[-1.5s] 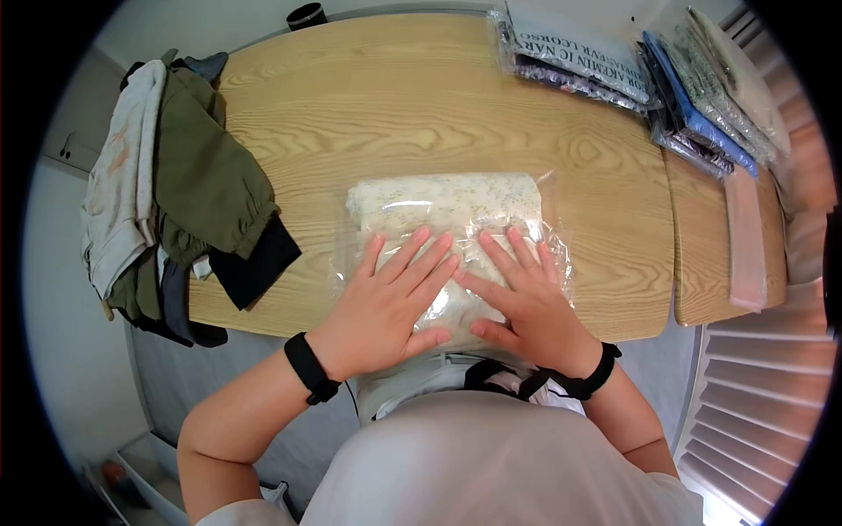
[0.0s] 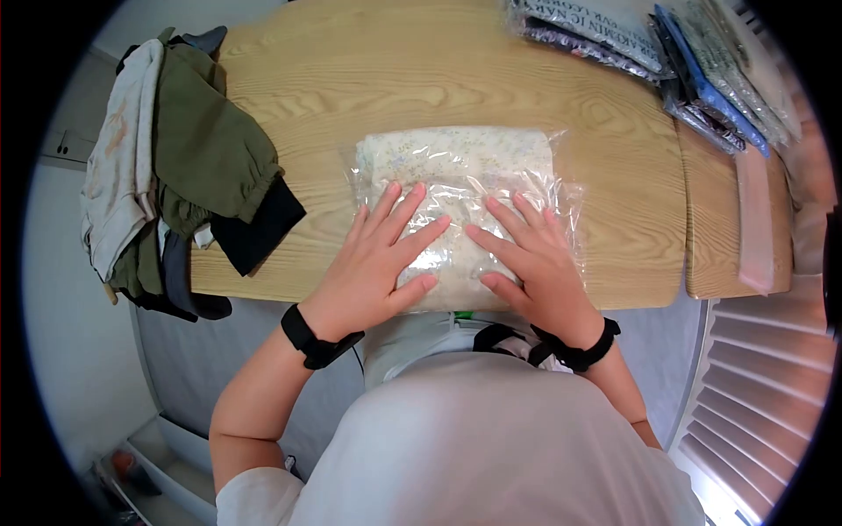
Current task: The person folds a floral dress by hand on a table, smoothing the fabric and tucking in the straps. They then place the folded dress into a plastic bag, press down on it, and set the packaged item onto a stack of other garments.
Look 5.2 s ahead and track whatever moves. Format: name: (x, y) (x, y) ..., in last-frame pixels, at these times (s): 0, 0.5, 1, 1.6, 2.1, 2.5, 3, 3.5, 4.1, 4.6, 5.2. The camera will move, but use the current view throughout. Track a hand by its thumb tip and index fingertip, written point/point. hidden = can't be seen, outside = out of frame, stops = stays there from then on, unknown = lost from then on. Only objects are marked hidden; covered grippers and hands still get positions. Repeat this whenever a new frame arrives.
cream floral dress in clear plastic bag: (459, 217) (453, 208) (466, 222) (471, 220) (465, 153) (450, 131) (479, 214) (474, 207) (466, 197) (476, 205) (472, 214)
left hand: (430, 277)/(444, 219) (433, 276)/(441, 218) (380, 308)/(385, 243) (368, 285)/(407, 245) (309, 115)/(320, 80) (372, 184)/(365, 139) (406, 226)/(391, 233) unknown
right hand: (487, 275)/(474, 228) (490, 271)/(475, 229) (585, 252)/(592, 215) (549, 326)/(569, 248) (569, 201)/(588, 133) (531, 177)/(545, 128) (558, 218)/(550, 202) (514, 282)/(480, 223) (506, 278)/(480, 226) (510, 281)/(481, 223) (546, 292)/(532, 250)

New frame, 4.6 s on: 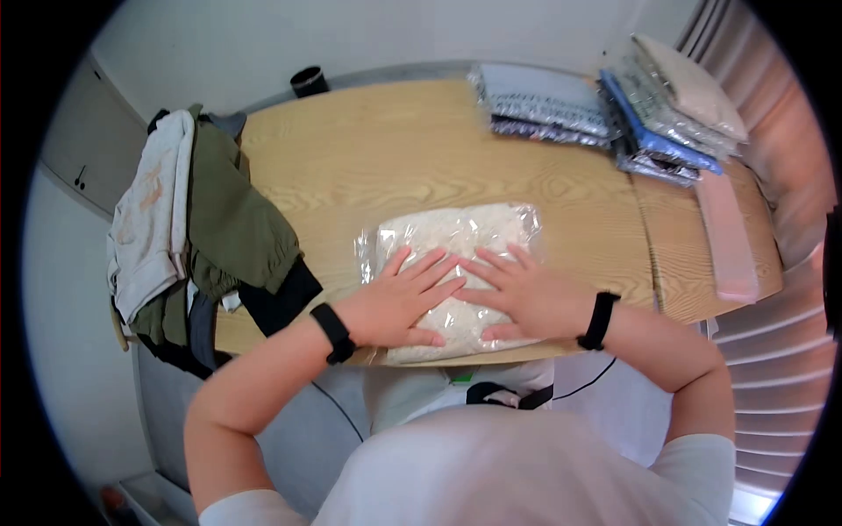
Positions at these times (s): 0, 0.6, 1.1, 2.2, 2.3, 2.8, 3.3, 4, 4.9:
cream floral dress in clear plastic bag: (455, 276) (453, 284) (465, 267) (551, 232) (594, 210) (726, 53) (695, 65) (702, 64) (559, 79)
left hand: (440, 340)/(461, 274) (370, 263)/(377, 254) (420, 282)/(409, 253) (423, 312)/(422, 288) (395, 311)/(391, 290) (381, 317)/(373, 300) stops
right hand: (487, 332)/(460, 289) (519, 339)/(500, 305) (523, 329)/(514, 287) (609, 259)/(578, 234) (657, 241)/(626, 211) (763, 78)/(743, 61) (726, 78)/(715, 75) (731, 79)/(718, 72) (571, 90)/(564, 87)

